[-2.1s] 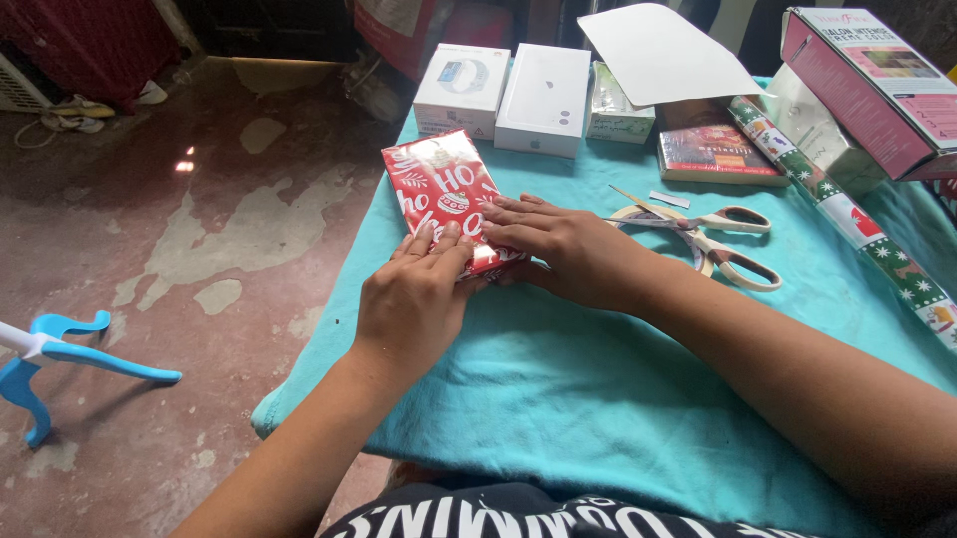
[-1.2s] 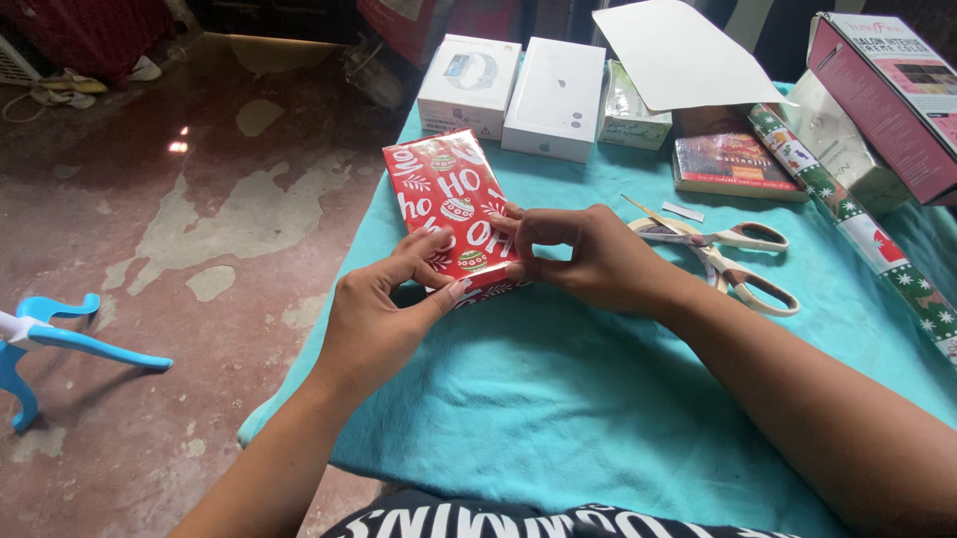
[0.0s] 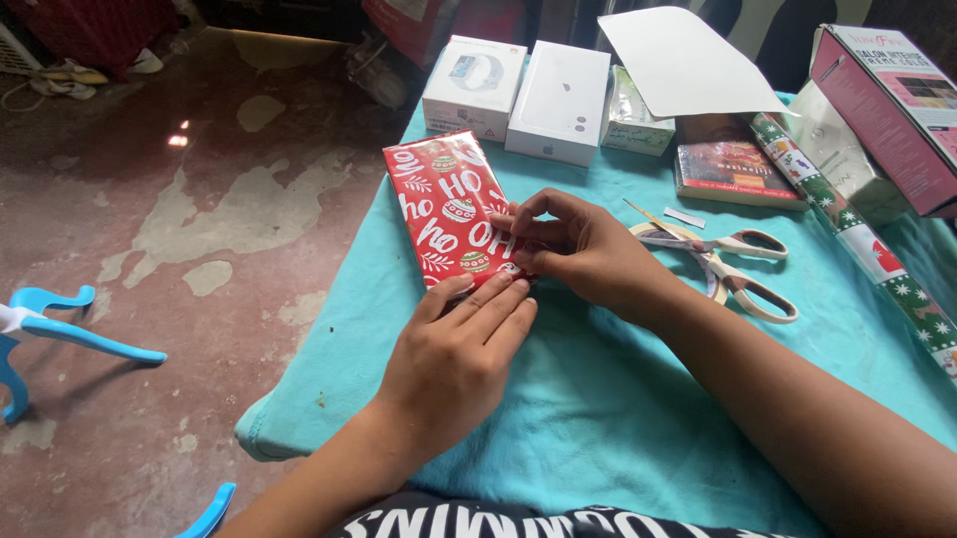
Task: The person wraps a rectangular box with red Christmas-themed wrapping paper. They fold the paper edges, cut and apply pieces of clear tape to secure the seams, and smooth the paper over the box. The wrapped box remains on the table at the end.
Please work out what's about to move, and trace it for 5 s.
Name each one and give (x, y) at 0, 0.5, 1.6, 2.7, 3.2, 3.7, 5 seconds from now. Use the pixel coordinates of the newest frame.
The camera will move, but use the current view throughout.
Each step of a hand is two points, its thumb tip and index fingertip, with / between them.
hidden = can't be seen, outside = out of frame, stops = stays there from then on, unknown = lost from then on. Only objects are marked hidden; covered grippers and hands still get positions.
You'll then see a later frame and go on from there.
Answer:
left hand: (500, 337)/(521, 305) (489, 318)/(511, 296) (476, 326)/(493, 304) (457, 295)/(459, 290) (460, 296)/(460, 296) (451, 302)/(449, 307) (459, 313)/(476, 304)
right hand: (521, 260)/(516, 233) (525, 257)/(514, 231) (515, 261)/(501, 216) (484, 298)/(485, 292) (520, 291)/(519, 292) (540, 284)/(533, 280) (532, 312)/(515, 289)

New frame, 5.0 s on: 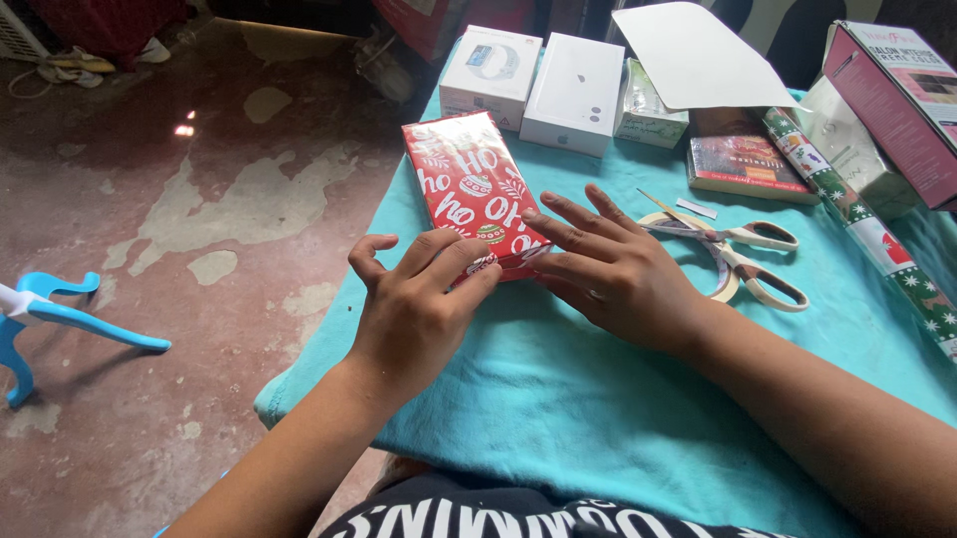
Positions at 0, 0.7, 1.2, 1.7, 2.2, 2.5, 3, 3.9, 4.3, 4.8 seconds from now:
left hand: (473, 291)/(491, 282) (494, 338)/(507, 295) (539, 350)/(519, 299) (542, 349)/(520, 295) (539, 349)/(518, 295) (536, 349)/(518, 300) (497, 348)/(488, 308) (450, 304)/(447, 287) (446, 279)/(442, 262) (442, 256)/(436, 257)
right hand: (546, 292)/(530, 269) (554, 307)/(533, 296) (596, 331)/(560, 295) (596, 339)/(547, 297) (609, 339)/(542, 290) (614, 336)/(549, 290) (626, 335)/(551, 287) (530, 307)/(521, 281) (522, 280)/(520, 263) (517, 275)/(507, 235)

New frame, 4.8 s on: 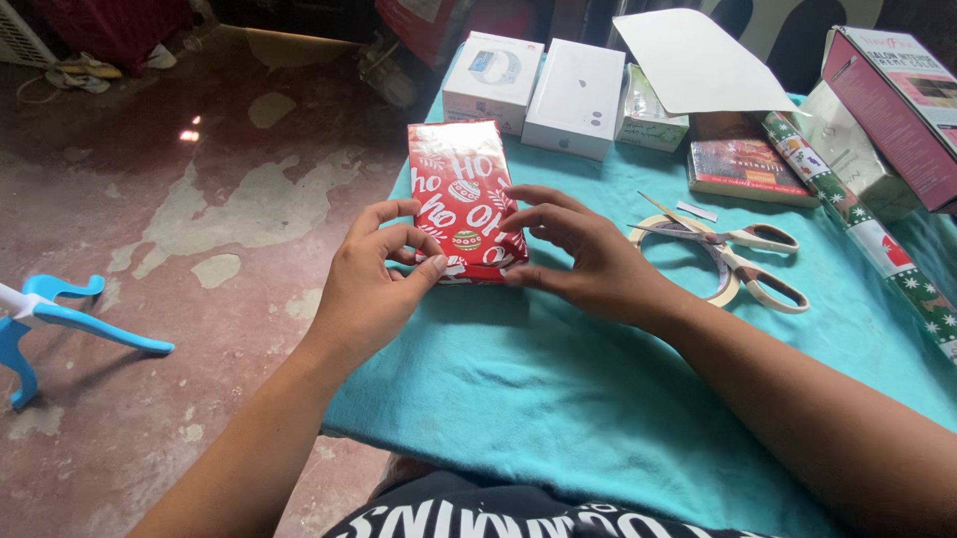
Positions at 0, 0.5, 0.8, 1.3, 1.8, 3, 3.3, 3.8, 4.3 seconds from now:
left hand: (439, 262)/(433, 263) (436, 261)/(426, 264) (488, 264)/(458, 200) (498, 262)/(409, 143) (495, 257)/(410, 150) (459, 273)/(475, 267) (445, 273)/(452, 269) (428, 271)/(433, 269) (430, 289)/(441, 275)
right hand: (512, 280)/(502, 240) (511, 273)/(498, 240) (511, 267)/(491, 233) (513, 253)/(507, 178) (512, 253)/(502, 177) (507, 275)/(504, 263) (508, 274)/(500, 265) (505, 272)/(497, 259) (488, 293)/(487, 276)

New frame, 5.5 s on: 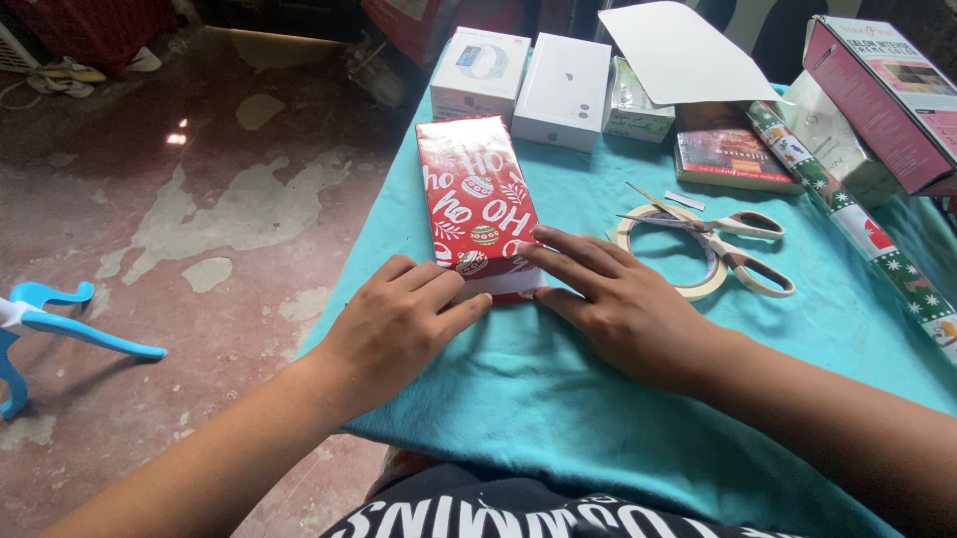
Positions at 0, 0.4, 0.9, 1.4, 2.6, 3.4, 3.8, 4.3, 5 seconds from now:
box wrapped in red Christmas paper: (477, 202) (477, 204) (471, 206) (511, 207) (485, 206) stops
white-handled scissors: (706, 229) (706, 229) (706, 229) (706, 229) (706, 229) (713, 222) (729, 220) (752, 221) (684, 186)
roll of tape: (668, 253) (668, 253) (668, 253) (668, 253) (668, 253) (668, 253) (668, 253) (695, 267) (688, 283)
left hand: (453, 321)/(480, 300) (477, 358)/(475, 309) (504, 357)/(488, 316) (466, 354)/(454, 324) (506, 360)/(508, 313) (579, 259)/(608, 227) (597, 234)/(594, 236) (634, 241)/(628, 241) (612, 240)/(605, 240)
right hand: (569, 318)/(544, 293) (583, 345)/(543, 293) (549, 361)/(512, 308) (625, 347)/(581, 284) (636, 340)/(576, 295) (750, 258)/(723, 215) (737, 269)/(722, 217) (744, 269)/(727, 204) (690, 255)/(676, 190)

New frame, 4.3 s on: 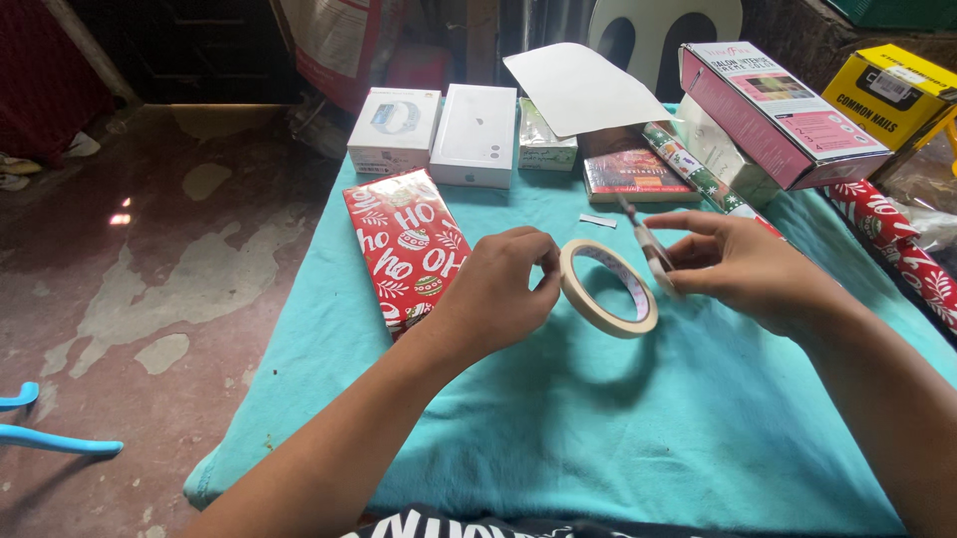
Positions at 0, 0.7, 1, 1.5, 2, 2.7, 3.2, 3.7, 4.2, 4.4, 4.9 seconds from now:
white-handled scissors: (646, 242) (578, 219) (616, 210) (621, 246) (606, 245) (609, 250) (620, 246) (624, 264) stops
small piece of tape: hidden hidden hidden hidden hidden (517, 272) (491, 264) (494, 252) (512, 268) (521, 268) (532, 274)
left hand: (556, 270)/(551, 270) (531, 273)/(527, 272) (510, 275)/(508, 277) (506, 273)/(491, 267) (503, 272)/(491, 269) (495, 265)/(487, 262) (492, 243)/(498, 253) (490, 240)/(491, 251) (500, 254)/(501, 268) (468, 251)/(495, 274) (499, 267)/(513, 247)
right hand: (663, 282)/(642, 222) (613, 275)/(592, 216) (643, 260)/(629, 211) (676, 261)/(633, 218) (658, 250)/(612, 221) (657, 249)/(618, 235) (639, 271)/(624, 233) (659, 245)/(644, 219) (539, 275)/(532, 268) (550, 271)/(545, 270) (556, 263)/(550, 267)

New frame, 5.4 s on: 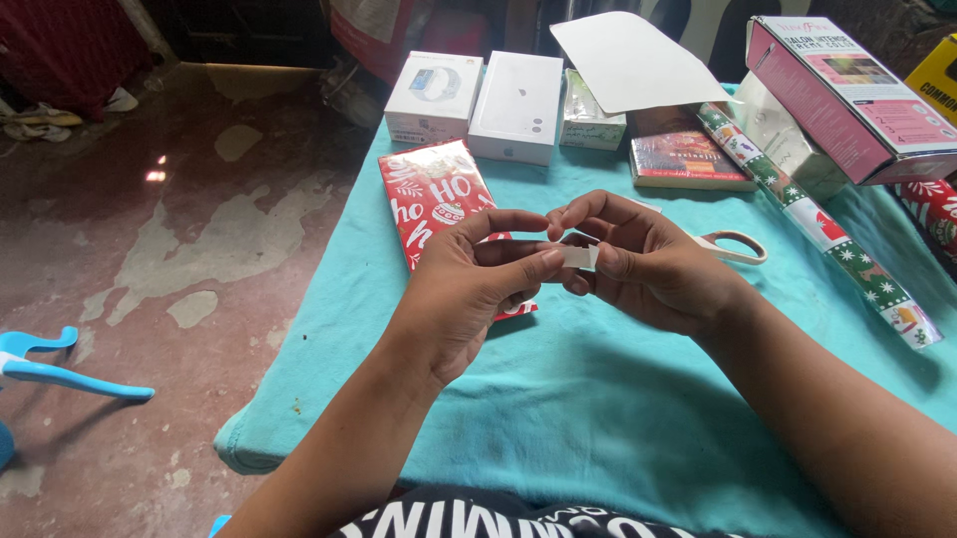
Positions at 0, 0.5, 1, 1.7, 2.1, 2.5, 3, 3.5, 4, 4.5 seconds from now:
small piece of tape: (577, 257) (559, 248) (558, 248) (520, 280) (521, 289) (518, 281) (517, 307) stops
left hand: (556, 256)/(545, 227) (549, 247)/(530, 213) (551, 250)/(534, 215) (503, 278)/(486, 252) (508, 288)/(488, 263) (490, 287)/(479, 269) (476, 341)/(495, 313) (474, 342)/(502, 313) stops
right hand: (608, 248)/(572, 230) (589, 245)/(568, 227) (584, 249)/(572, 228) (556, 265)/(541, 270) (538, 287)/(539, 297) (544, 279)/(545, 286) (539, 300)/(544, 310) (531, 305)/(545, 315) (527, 307)/(544, 317) (528, 307)/(551, 306)

